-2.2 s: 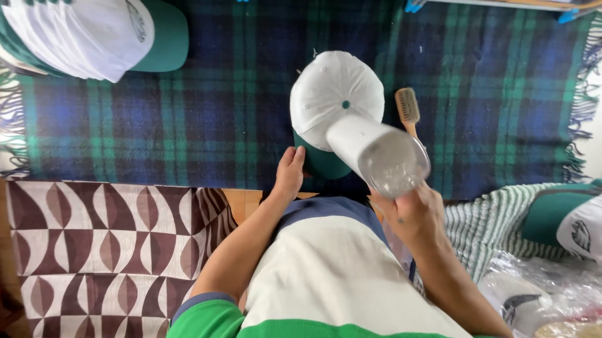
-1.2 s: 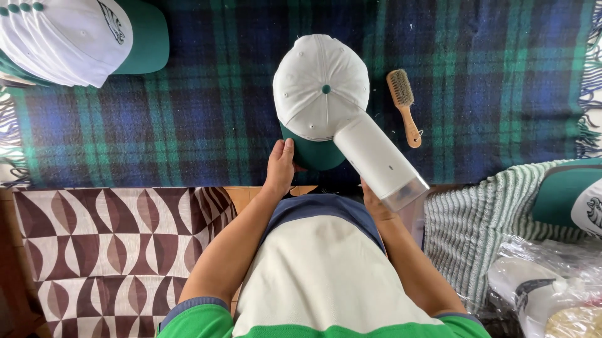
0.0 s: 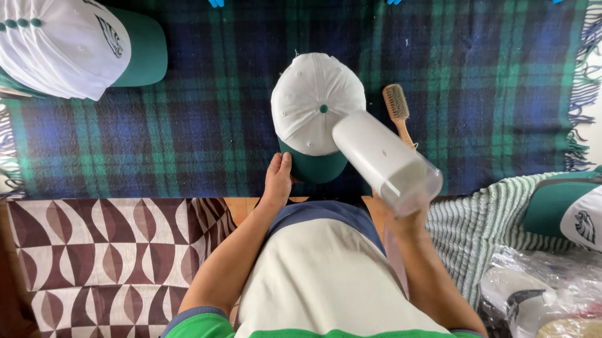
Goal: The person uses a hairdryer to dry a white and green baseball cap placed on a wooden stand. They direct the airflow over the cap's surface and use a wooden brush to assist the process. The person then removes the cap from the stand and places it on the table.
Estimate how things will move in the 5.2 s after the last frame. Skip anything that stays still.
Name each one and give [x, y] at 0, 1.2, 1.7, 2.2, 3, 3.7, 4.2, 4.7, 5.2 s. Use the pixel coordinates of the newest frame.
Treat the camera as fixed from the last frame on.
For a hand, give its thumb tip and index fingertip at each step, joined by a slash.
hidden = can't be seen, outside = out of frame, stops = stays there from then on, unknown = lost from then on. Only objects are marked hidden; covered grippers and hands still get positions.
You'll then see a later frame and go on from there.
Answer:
white handheld dryer/steamer: [386, 161] [364, 137] [280, 177] [298, 163] [259, 163] [255, 165] [242, 144] [231, 97] [235, 61]
left hand: [285, 155]/[291, 165] [366, 205]/[344, 152] [283, 209]/[275, 177] [286, 190]/[279, 180] [274, 188]/[251, 164] [272, 185]/[274, 187] [254, 165]/[254, 165] [232, 121]/[236, 112] [235, 86]/[236, 91]
right hand: [364, 165]/[394, 149] [336, 168]/[345, 159] [305, 81]/[294, 66] [300, 73]/[293, 60] [300, 71]/[293, 62] [302, 73]/[296, 61] [301, 73]/[296, 62] [301, 74]/[296, 65] [308, 69]/[305, 58]

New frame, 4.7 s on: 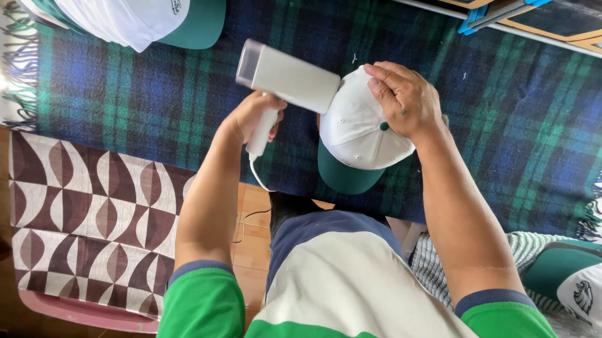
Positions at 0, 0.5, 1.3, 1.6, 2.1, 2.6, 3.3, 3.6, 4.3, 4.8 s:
white handheld dryer/steamer: [286, 82] [305, 47] [303, 46] [329, 26] [404, 58] [284, 142] [291, 64] [282, 87] [402, 75] [366, 108]
left hand: [282, 107]/[285, 98] [298, 73]/[294, 78] [288, 70]/[280, 73] [315, 59]/[309, 64] [380, 106]/[347, 69] [291, 165]/[284, 174] [288, 89]/[286, 90] [278, 111]/[275, 115] [376, 116]/[347, 83] [337, 132]/[323, 106]
right hand: [373, 81]/[366, 68] [379, 76]/[377, 64] [392, 73]/[388, 73] [397, 69]/[390, 75] [405, 77]/[404, 85] [397, 66]/[397, 74] [396, 70]/[395, 78] [395, 69]/[394, 79] [412, 63]/[402, 71] [401, 65]/[391, 75]

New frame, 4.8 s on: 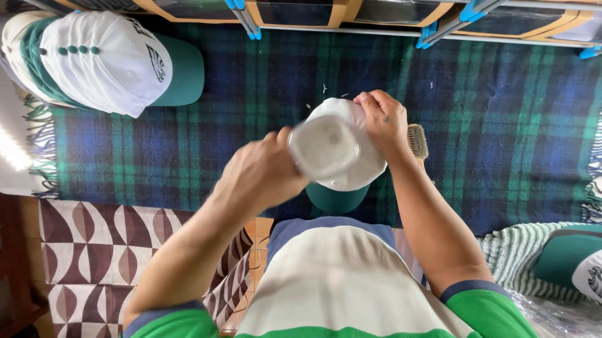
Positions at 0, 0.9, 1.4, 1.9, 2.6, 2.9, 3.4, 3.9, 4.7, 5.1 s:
white handheld dryer/steamer: [325, 146] [232, 173] [259, 139] [395, 113] [401, 63] [361, 40] [344, 97] [366, 130] [399, 42] [404, 135]
wooden brush: [419, 148] [418, 154] [364, 146] [405, 152] [417, 137] [377, 148] [402, 117] [414, 148] [393, 122] [411, 151]
left hand: [303, 172]/[289, 149] [247, 191]/[237, 189] [262, 169]/[236, 158] [356, 141]/[347, 108] [370, 88]/[359, 66] [341, 68]/[325, 51] [331, 133]/[307, 105] [338, 146]/[326, 112] [366, 66]/[355, 41] [367, 151]/[360, 123]
right hand: [361, 93]/[356, 102] [409, 172]/[429, 163] [384, 162]/[373, 144] [399, 143]/[396, 139] [425, 161]/[428, 144] [395, 168]/[391, 149] [412, 133]/[411, 123] [422, 167]/[423, 156] [401, 146]/[400, 130] [413, 167]/[411, 157]

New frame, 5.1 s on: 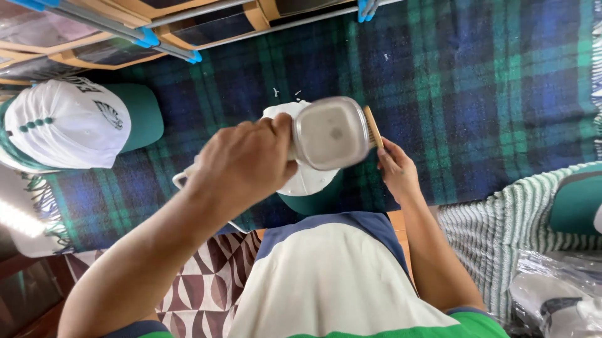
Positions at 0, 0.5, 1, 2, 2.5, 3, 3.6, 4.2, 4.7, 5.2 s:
white handheld dryer/steamer: [328, 134] [345, 151] [394, 87] [293, 88] [271, 133] [200, 142] [262, 75] [216, 144] [212, 136] [223, 152]
wooden brush: [374, 134] [401, 150] [392, 160] [311, 137] [260, 141] outside [217, 123] outside [76, 146] [114, 150]
left hand: [295, 160]/[280, 134] [301, 164]/[293, 140] [368, 109]/[365, 92] [267, 132]/[254, 105] [253, 170]/[234, 146] [212, 166]/[213, 176] [241, 117]/[231, 93] [218, 166]/[217, 162] [214, 162]/[213, 153] [225, 172]/[227, 170]
right hand: [381, 150]/[379, 139] [395, 161]/[392, 153] [391, 177]/[389, 164] [382, 136]/[382, 124] [375, 130]/[376, 120] [312, 155]/[307, 146] [347, 101]/[352, 96] [321, 134]/[310, 122] [309, 95]/[310, 80] [323, 104]/[323, 86]

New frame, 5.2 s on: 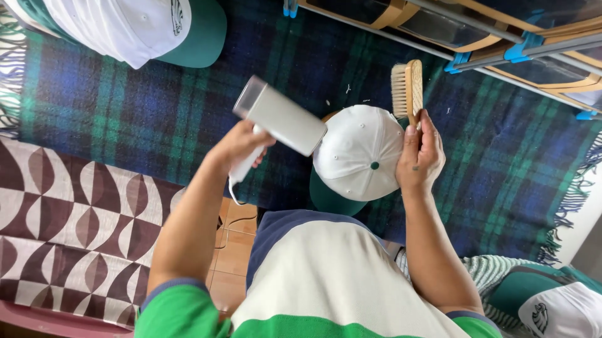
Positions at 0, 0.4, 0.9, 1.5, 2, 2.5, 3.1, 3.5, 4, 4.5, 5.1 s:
white handheld dryer/steamer: [278, 118] [311, 156] [276, 145] [199, 176] [265, 185] [250, 195] [370, 212] [453, 200] [398, 209] [400, 208] [397, 221]
wooden brush: [411, 99] [409, 107] [406, 109] [309, 236] [399, 218] [397, 221] [436, 208] stops
left hand: [272, 138]/[270, 137] [307, 178]/[289, 164] [276, 169]/[273, 150] [218, 189]/[220, 199] [283, 202]/[279, 193] [269, 210]/[270, 218] [369, 249]/[354, 216] [393, 242]/[415, 236] [380, 128]/[384, 111] [379, 123]/[385, 108] [373, 118]/[375, 103]
right hand: [411, 127]/[421, 112] [409, 125]/[419, 110] [410, 124]/[420, 108] [327, 226]/[315, 219] [384, 213]/[395, 203] [389, 217]/[396, 210] [404, 232]/[401, 209] [414, 219]/[407, 225] [382, 239]/[394, 235] [378, 226]/[386, 218] [383, 237]/[384, 227]

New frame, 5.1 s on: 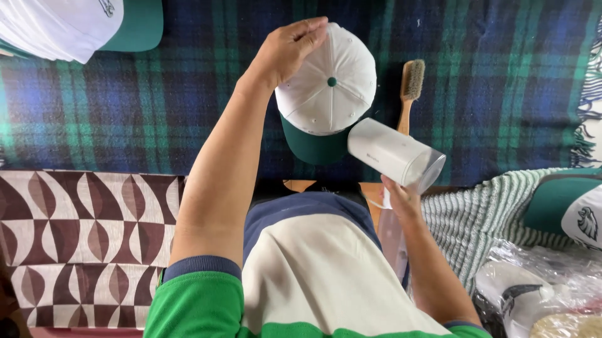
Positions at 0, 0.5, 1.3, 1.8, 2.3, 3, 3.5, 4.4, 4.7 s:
white handheld dryer/steamer: [395, 156] [367, 173] [274, 159] [393, 150] [311, 170] [348, 173] [429, 157] [316, 128] [313, 159]
left hand: [324, 32]/[326, 20] [290, 139]/[297, 137] [276, 134]/[292, 136] [284, 136]/[291, 134] [278, 136]/[286, 136] [284, 139]/[290, 134] [279, 152]/[277, 144] [305, 160]/[301, 128] [289, 182]/[282, 172]
right hand: [383, 176]/[384, 167] [367, 194]/[372, 188] [295, 187]/[318, 170] [410, 167]/[417, 158] [341, 199]/[341, 176] [368, 197]/[371, 175] [392, 203]/[408, 179] [325, 53]/[312, 38] [325, 52]/[314, 36]

